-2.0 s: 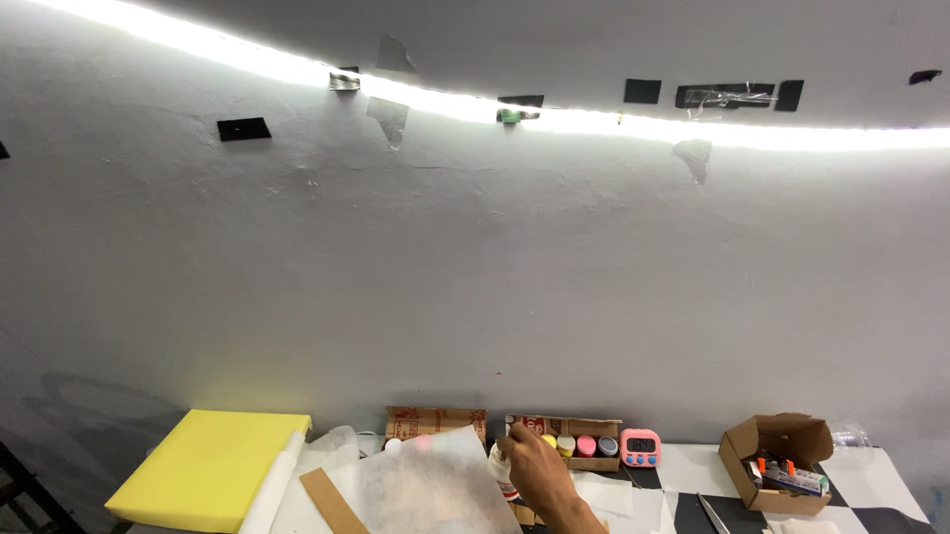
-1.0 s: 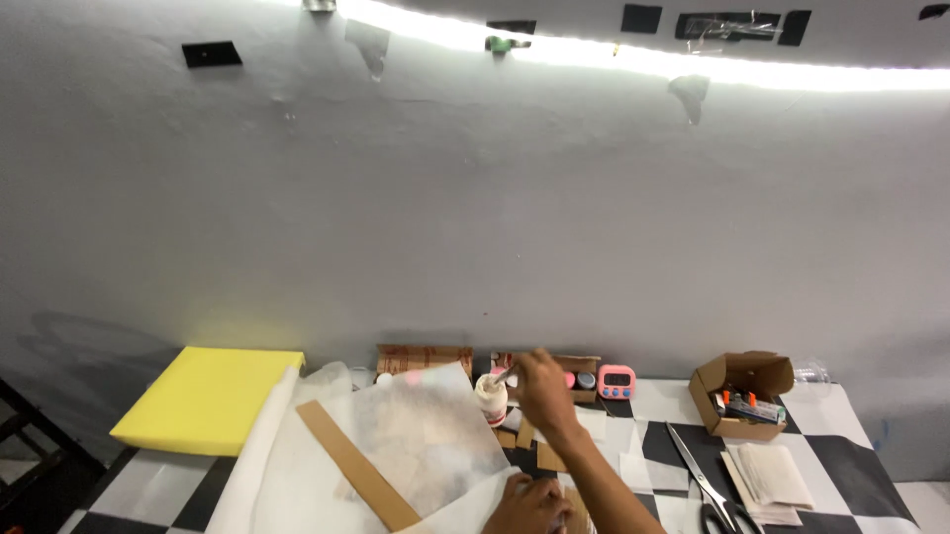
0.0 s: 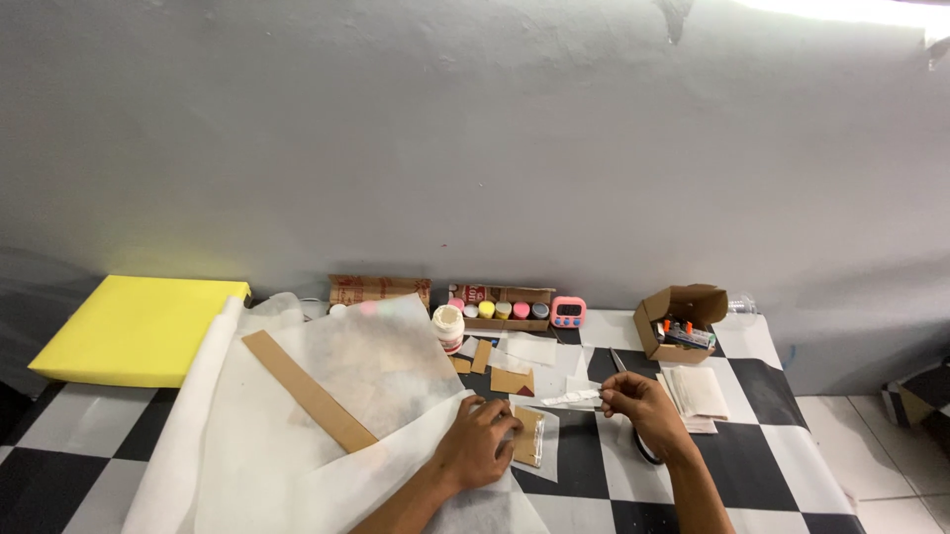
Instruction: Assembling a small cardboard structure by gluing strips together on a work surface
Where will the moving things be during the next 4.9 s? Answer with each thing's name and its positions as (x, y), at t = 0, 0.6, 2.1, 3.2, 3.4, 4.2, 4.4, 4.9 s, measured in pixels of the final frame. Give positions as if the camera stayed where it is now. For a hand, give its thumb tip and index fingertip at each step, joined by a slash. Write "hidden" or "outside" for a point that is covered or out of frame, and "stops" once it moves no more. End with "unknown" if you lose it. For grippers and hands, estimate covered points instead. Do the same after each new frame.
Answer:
glue-coated spreader stick: (573, 399) (571, 413) (571, 430) (573, 418) (569, 427) (575, 419) (573, 414) (580, 403)
right hand: (602, 393)/(601, 393) (598, 402)/(594, 401) (585, 422)/(581, 420) (592, 412)/(584, 411) (589, 417)/(580, 415) (593, 411)/(586, 409) (597, 406)/(587, 402) (602, 399)/(595, 393)

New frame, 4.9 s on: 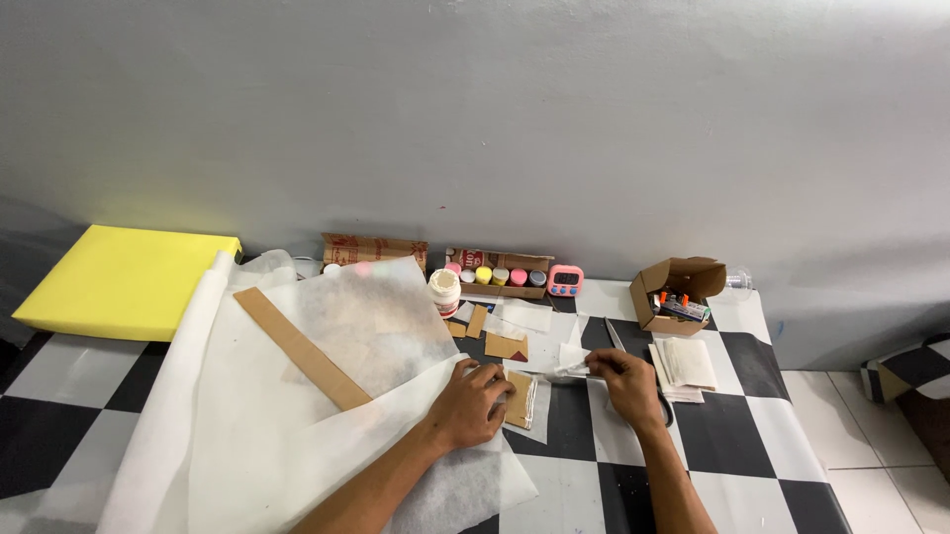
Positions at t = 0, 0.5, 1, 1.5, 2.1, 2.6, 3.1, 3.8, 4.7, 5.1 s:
glue-coated spreader stick: (572, 369) (569, 368) (569, 368) (568, 387) (560, 393) (557, 397) (557, 395) (576, 346) (442, 278) (449, 277)
right hand: (594, 366)/(587, 361) (594, 365)/(587, 359) (596, 365)/(589, 359) (586, 380)/(578, 378) (578, 384)/(569, 381) (574, 386)/(566, 385) (577, 384)/(569, 381) (600, 348)/(604, 338) (455, 272)/(444, 264) (508, 303)/(507, 303)

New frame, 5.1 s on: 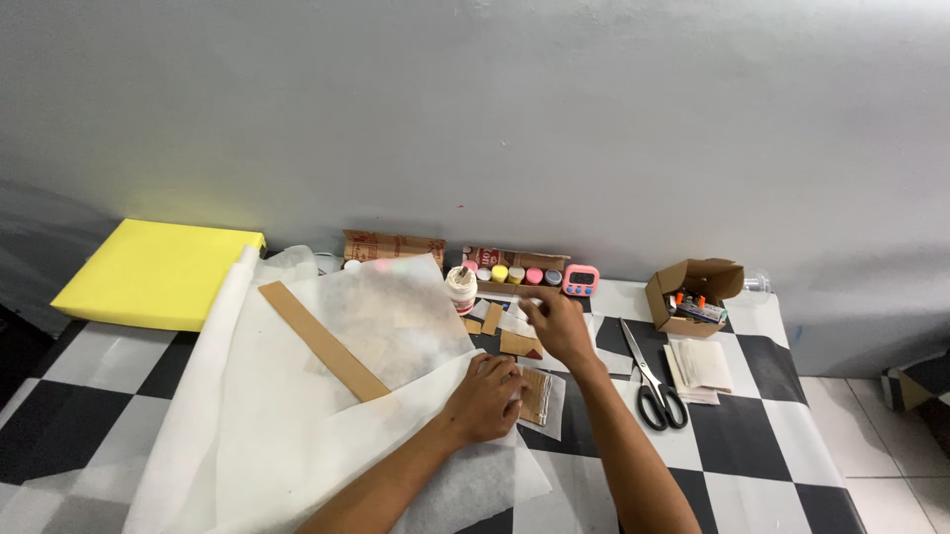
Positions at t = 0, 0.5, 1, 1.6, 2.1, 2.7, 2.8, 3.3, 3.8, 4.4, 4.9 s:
right hand: (524, 303)/(522, 303) (559, 382)/(559, 378) (561, 376)/(561, 372) (569, 380)/(572, 371) (562, 387)/(565, 383) (557, 387)/(558, 371) (551, 386)/(554, 371) (543, 387)/(546, 372) (547, 406)/(538, 379) (544, 413)/(543, 392) (540, 418)/(540, 391)

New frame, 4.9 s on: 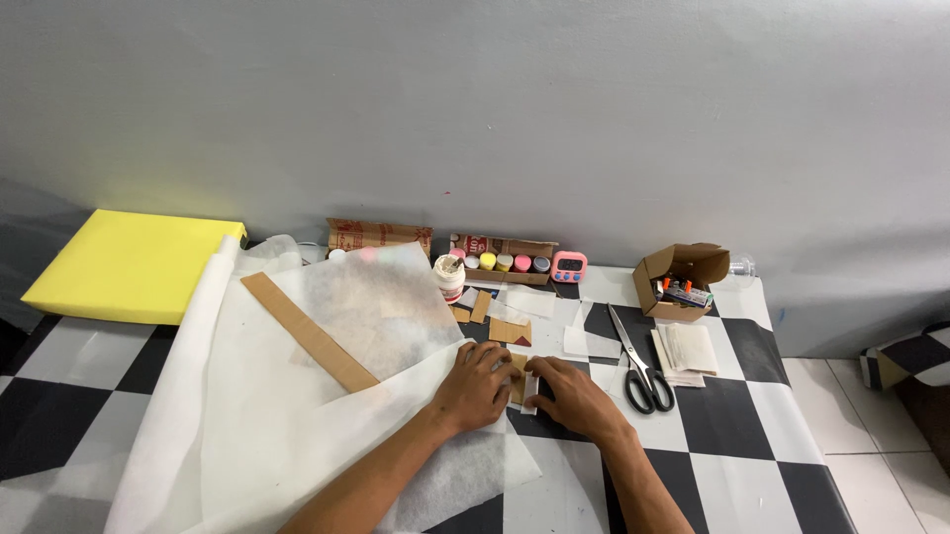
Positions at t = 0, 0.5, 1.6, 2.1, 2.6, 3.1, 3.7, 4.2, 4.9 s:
left hand: (508, 387)/(513, 377) (509, 390)/(520, 379) (508, 391)/(530, 382) (508, 390)/(526, 377) (508, 393)/(532, 394) (507, 399)/(531, 397) (517, 401)/(530, 393) (519, 402)/(527, 399) (516, 408)/(523, 411)
right hand: (530, 403)/(530, 376) (525, 405)/(520, 363) (535, 393)/(533, 385) (533, 404)/(535, 382) (534, 403)/(530, 362) (531, 404)/(528, 375) (553, 392)/(534, 361) (560, 389)/(534, 360) (560, 386)/(535, 362)

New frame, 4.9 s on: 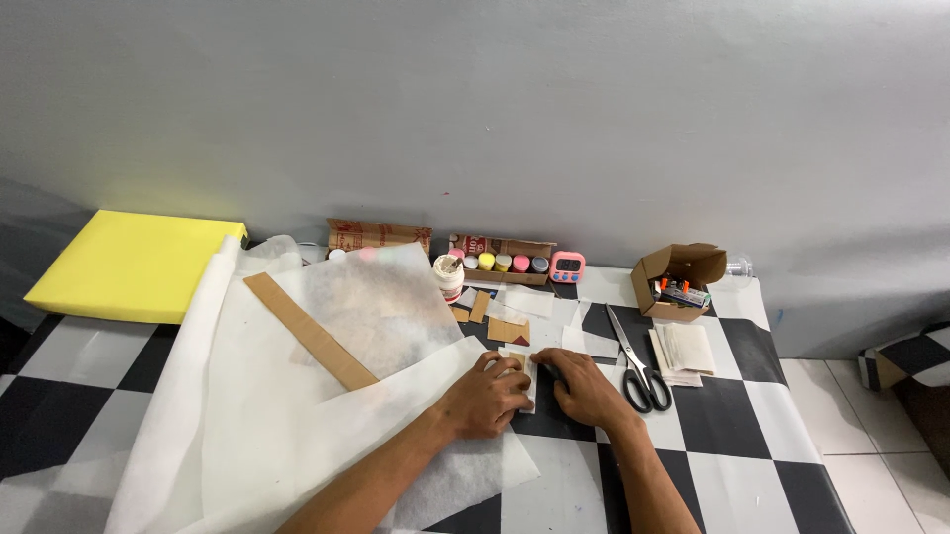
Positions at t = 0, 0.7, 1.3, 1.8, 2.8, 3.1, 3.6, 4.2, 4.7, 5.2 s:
small cardboard rectangle with white fabric backing: (521, 375) (520, 377) (519, 377) (519, 377) (516, 375) (517, 371) (519, 367) (524, 365) (522, 353) (518, 353)
left hand: (514, 407)/(522, 410) (513, 408)/(524, 412) (511, 407)/(523, 412) (509, 407)/(525, 411) (485, 369)/(496, 362) (492, 366)/(495, 361) (495, 368)/(497, 356) (499, 371)/(502, 359) (501, 362)/(491, 370) (495, 351)/(487, 365)
right hand: (558, 385)/(533, 361) (560, 383)/(533, 361) (558, 382)/(533, 361) (554, 378)/(532, 361) (528, 390)/(527, 363) (533, 385)/(532, 365) (536, 372)/(540, 358) (536, 367)/(543, 348) (522, 374)/(523, 378) (521, 378)/(535, 355)

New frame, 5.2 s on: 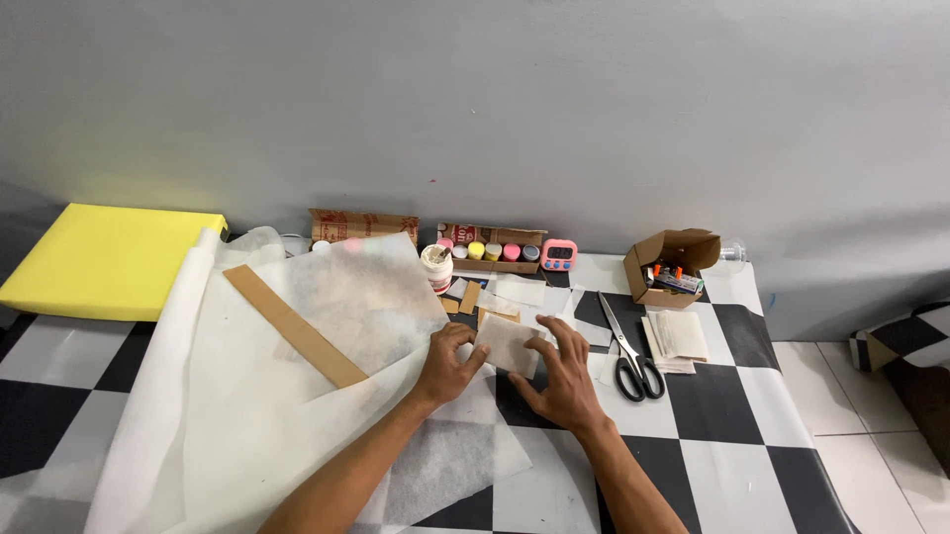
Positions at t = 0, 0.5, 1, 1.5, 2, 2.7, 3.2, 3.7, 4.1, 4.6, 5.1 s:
small cardboard rectangle with white fabric backing: (509, 344) (561, 309) (693, 317) (690, 318) (681, 308) (509, 352) stops
left hand: (486, 343)/(477, 357) (484, 339)/(490, 330) (482, 340)/(492, 333) (483, 339)/(493, 337) (484, 342)/(494, 340) (498, 356)/(491, 363) (492, 356)/(490, 365) (488, 354)/(482, 364) (489, 356)/(483, 367) (489, 357)/(486, 367) (494, 348)/(496, 353)
right hand: (512, 370)/(526, 346) (561, 339)/(578, 322) (677, 337)/(709, 329) (675, 340)/(701, 329) (666, 328)/(695, 318) (538, 353)/(505, 352) (539, 348)/(517, 360) (521, 355)/(520, 357) (520, 359)/(517, 358) (519, 365)/(517, 354) (499, 368)/(510, 366)

